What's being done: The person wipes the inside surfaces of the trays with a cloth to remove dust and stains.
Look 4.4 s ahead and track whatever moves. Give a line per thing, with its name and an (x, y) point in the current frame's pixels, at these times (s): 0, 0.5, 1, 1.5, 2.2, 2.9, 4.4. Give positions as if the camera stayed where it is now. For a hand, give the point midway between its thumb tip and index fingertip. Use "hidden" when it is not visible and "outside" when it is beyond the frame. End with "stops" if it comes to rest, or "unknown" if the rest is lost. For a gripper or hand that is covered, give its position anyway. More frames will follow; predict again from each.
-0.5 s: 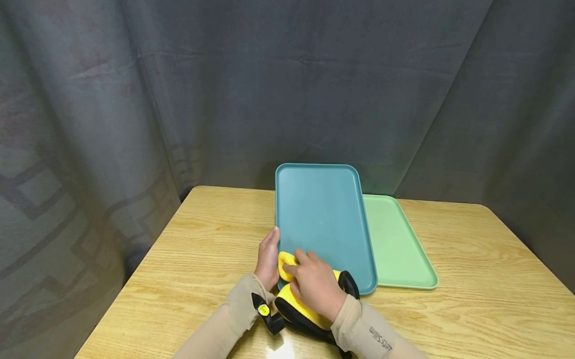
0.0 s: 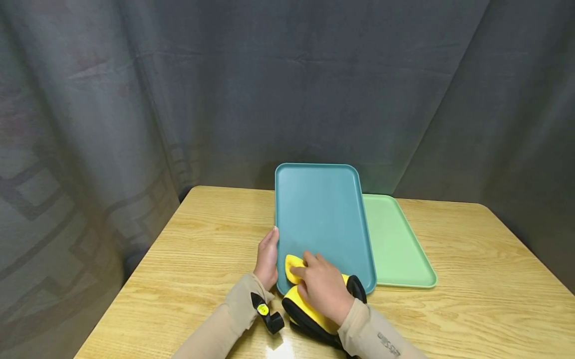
yellow cloth with black trim: (319, 304) (342, 304) (358, 305) (371, 305) (377, 307) (376, 313) (337, 319)
right hand: (298, 280) (322, 278) (341, 279) (358, 278) (368, 278) (368, 291) (317, 294)

